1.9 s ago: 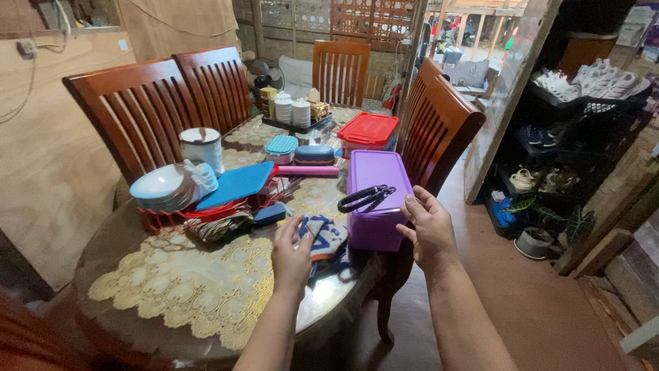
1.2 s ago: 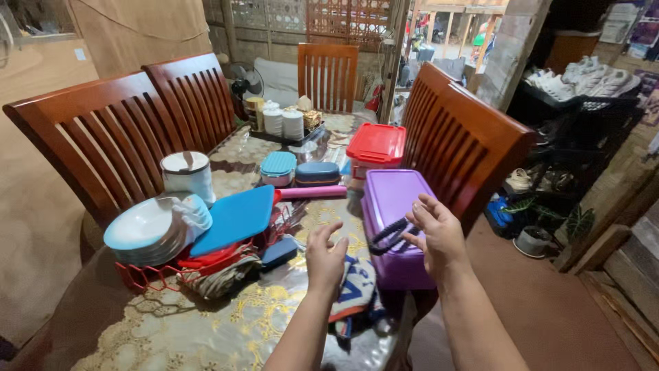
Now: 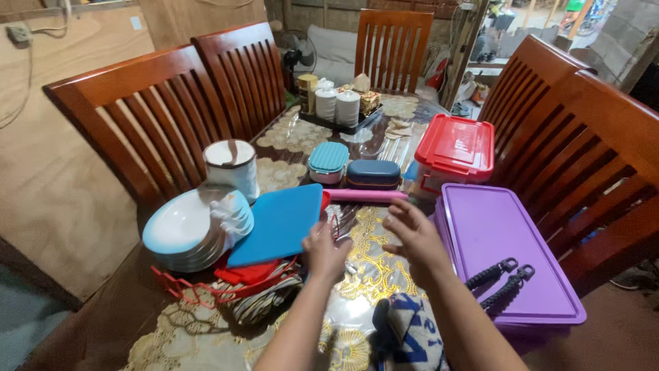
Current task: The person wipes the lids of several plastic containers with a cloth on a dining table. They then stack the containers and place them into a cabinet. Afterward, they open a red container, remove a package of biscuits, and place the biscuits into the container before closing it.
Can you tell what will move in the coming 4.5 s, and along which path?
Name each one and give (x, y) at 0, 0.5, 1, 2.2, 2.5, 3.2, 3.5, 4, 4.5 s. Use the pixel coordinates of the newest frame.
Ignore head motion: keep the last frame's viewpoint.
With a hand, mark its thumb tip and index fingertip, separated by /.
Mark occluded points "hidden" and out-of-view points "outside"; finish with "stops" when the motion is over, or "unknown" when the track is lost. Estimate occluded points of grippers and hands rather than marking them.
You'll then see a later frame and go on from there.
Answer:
blue plastic lid: (279, 224) (279, 220) (307, 193) (379, 263) (355, 304) (339, 312) (397, 271) (346, 276) (314, 201)
blue and white patterned cloth: (409, 332) (388, 322) (380, 311) (349, 248) (408, 270) (389, 283) (338, 249) (357, 237) (386, 277)
left hand: (349, 244)/(329, 224) (311, 244)/(297, 229) (281, 180)/(277, 175) (301, 238)/(341, 234) (285, 274)/(347, 265) (348, 275)/(355, 239) (340, 279)/(340, 252) (332, 254)/(346, 235) (264, 202)/(273, 187)
right hand: (389, 217)/(393, 201) (383, 331)/(378, 287) (379, 287)/(391, 272) (336, 272)/(329, 226) (395, 188)/(408, 169) (361, 204)/(385, 163) (345, 237)/(366, 195) (365, 225)/(375, 198) (400, 225)/(403, 215)

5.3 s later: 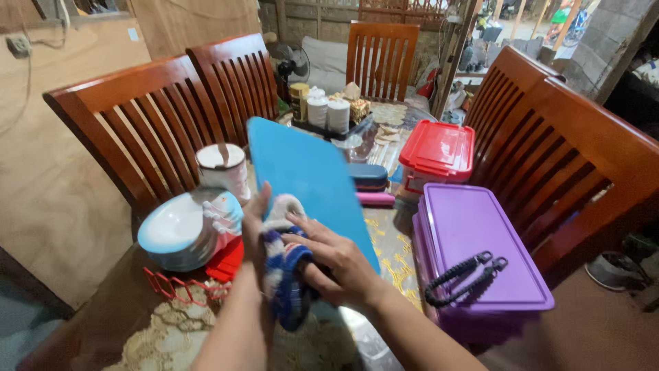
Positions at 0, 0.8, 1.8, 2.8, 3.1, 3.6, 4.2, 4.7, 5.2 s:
blue plastic lid: (309, 191) (370, 227) (307, 235) (240, 210) (239, 309) (299, 365) stops
long red plastic lid: (227, 260) (227, 260) (227, 260) (227, 260) (227, 260) (227, 260) (266, 228) (269, 213) (328, 198)
blue and white patterned cloth: (285, 263) (325, 268) (376, 298) (352, 268) (371, 283) (377, 276) (373, 256) (353, 252) (330, 223)
left hand: (263, 183)/(292, 193) (311, 240)/(334, 232) (265, 241)/(249, 216) (225, 232)/(247, 211) (202, 263)/(199, 253) (276, 322)/(270, 319) (257, 267)/(257, 264) (265, 235)/(264, 226) (310, 227)/(302, 215)
right hand: (306, 267)/(287, 237) (308, 221)/(307, 192) (392, 230)/(383, 225) (361, 254)/(342, 229) (397, 249)/(387, 221) (399, 252)/(382, 219) (384, 241)/(374, 214) (365, 230)/(358, 211) (341, 234)/(338, 208)

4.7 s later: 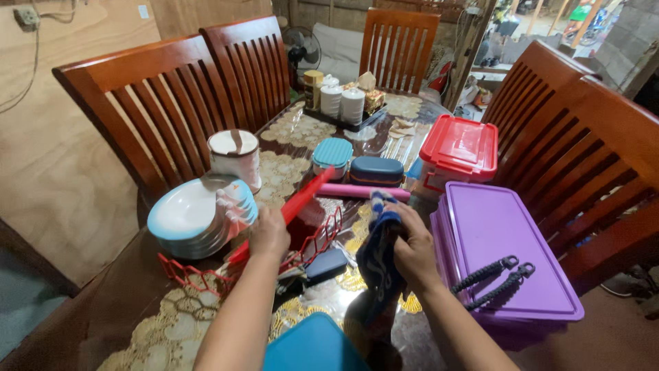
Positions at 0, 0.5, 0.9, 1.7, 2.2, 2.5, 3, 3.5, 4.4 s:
long red plastic lid: (293, 209) (400, 218) (423, 239) (350, 221) (355, 290) (345, 268) (321, 274) (363, 213) (316, 198)
blue and white patterned cloth: (379, 253) (367, 242) (403, 259) (379, 241) (385, 215) (387, 198) (357, 317) (436, 273) (353, 339)
left hand: (279, 228)/(278, 219) (333, 224)/(324, 211) (358, 229)/(336, 230) (309, 220)/(304, 222) (341, 269)/(323, 257) (315, 266)/(308, 258) (280, 240)/(279, 252) (314, 241)/(284, 206) (284, 199)/(336, 197)
right hand: (392, 230)/(386, 209) (367, 233)/(364, 204) (361, 237)/(364, 201) (376, 237)/(377, 205) (375, 170)/(366, 163) (381, 176)/(388, 155) (347, 235)/(343, 204) (394, 200)/(388, 178) (338, 261)/(332, 223)

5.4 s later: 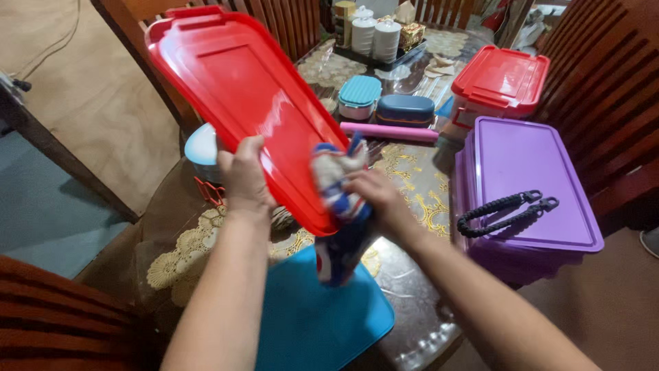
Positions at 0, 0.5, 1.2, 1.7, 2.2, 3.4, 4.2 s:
blue plastic lid: (317, 314) (317, 314) (317, 314) outside (356, 344) hidden hidden
long red plastic lid: (257, 113) (327, 209) (299, 314) (305, 318) (345, 267) outside hidden
blue and white patterned cloth: (342, 211) (392, 240) (392, 240) (392, 240) (392, 240) hidden hidden
left hand: (257, 135)/(252, 125) (298, 181)/(304, 162) (292, 278)/(286, 254) (300, 294)/(287, 264) (360, 248)/(365, 209) outside unknown
right hand: (352, 210)/(348, 191) (392, 166)/(393, 157) (382, 287)/(385, 280) (373, 303)/(387, 298) (428, 290)/(429, 275) outside unknown

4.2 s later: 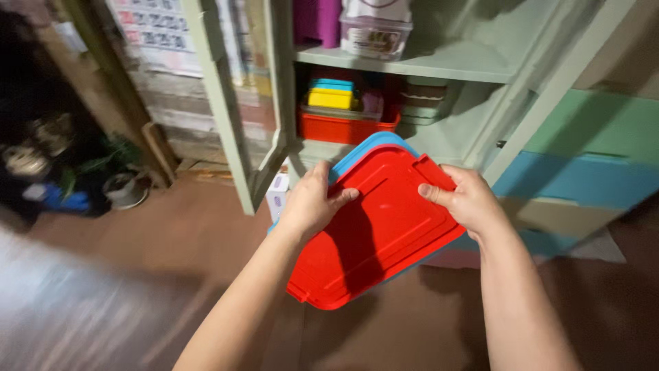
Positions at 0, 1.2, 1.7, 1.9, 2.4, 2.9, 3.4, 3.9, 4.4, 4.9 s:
blue plastic lid: (360, 153) (369, 91) (366, 96) (366, 98) (374, 167) (372, 180) (365, 173) (375, 154) (393, 105) (373, 117)
long red plastic lid: (373, 225) (349, 134) (353, 129) (361, 128) (371, 134) (372, 146) (365, 140) (376, 120) (365, 138) (368, 154)
left hand: (356, 193)/(330, 171) (356, 118)/(346, 102) (350, 114)/(340, 92) (342, 123)/(328, 96) (338, 131)/(316, 105) (331, 133)/(308, 109) (323, 124)/(310, 112) (333, 111)/(320, 98) (364, 131)/(370, 104) (368, 149)/(368, 123)
right hand: (419, 185)/(416, 175) (402, 122)/(406, 110) (403, 118)/(404, 111) (410, 116)/(410, 110) (420, 119)/(420, 111) (423, 135)/(421, 127) (418, 129)/(417, 123) (429, 108)/(429, 102) (410, 131)/(420, 112) (381, 145)/(386, 112)

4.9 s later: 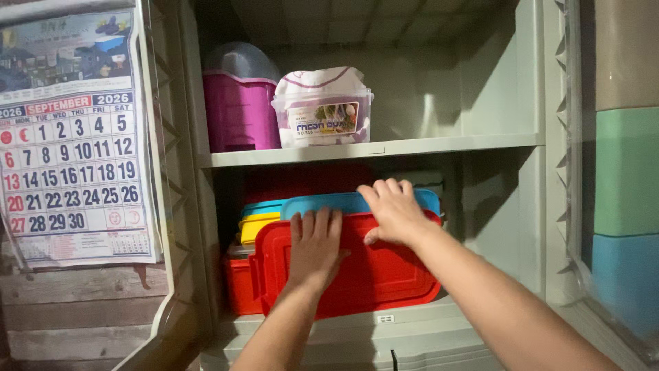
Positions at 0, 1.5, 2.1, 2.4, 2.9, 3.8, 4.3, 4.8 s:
blue plastic lid: (345, 203) (471, 170) (422, 151) (416, 162) (402, 173) (410, 195) (432, 139) (409, 138)
long red plastic lid: (350, 264) (482, 228) (443, 193) (438, 200) (426, 196) (432, 210) (437, 170) (425, 154)
red bin filled with colorful containers: (242, 280) (289, 291) (296, 234) (294, 245) (292, 260) (303, 279) (293, 285) (292, 292)
left hand: (348, 255)/(336, 209) (298, 282)/(304, 251) (299, 261)/(300, 246) (300, 282)/(297, 272) (294, 314)/(293, 297) (288, 311)/(285, 348) (288, 333)/(263, 350) (280, 333)/(263, 370)
right hand: (368, 244)/(362, 189) (505, 217)/(530, 204) (456, 188)/(468, 168) (452, 195)/(458, 178) (448, 196)/(455, 180) (467, 216)/(467, 200) (473, 172)/(487, 152) (450, 154)/(450, 134)

